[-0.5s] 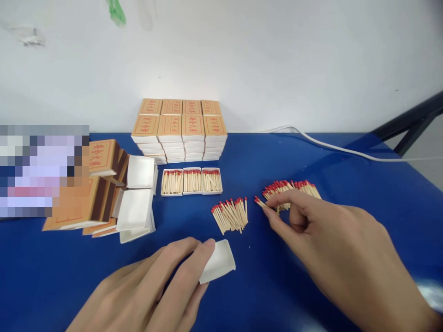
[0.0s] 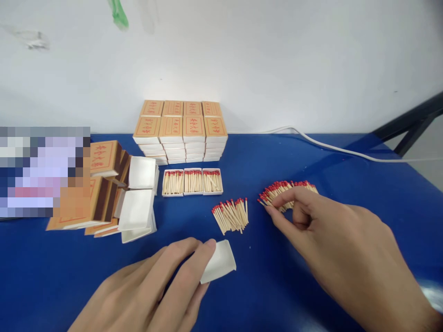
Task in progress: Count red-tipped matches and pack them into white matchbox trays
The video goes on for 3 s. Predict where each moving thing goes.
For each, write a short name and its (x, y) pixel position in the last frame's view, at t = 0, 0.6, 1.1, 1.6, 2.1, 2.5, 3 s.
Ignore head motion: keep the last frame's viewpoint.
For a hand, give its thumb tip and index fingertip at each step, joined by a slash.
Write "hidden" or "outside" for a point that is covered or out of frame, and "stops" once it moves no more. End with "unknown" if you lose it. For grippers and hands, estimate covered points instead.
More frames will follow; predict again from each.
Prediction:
red-tipped match: (264, 204) (263, 202) (238, 213) hidden hidden hidden hidden
right hand: (277, 200)/(287, 216) (262, 199)/(274, 215) (234, 208)/(254, 227) (217, 209)/(239, 229) (224, 207)/(241, 226) (230, 203)/(245, 224) (236, 204)/(249, 222)

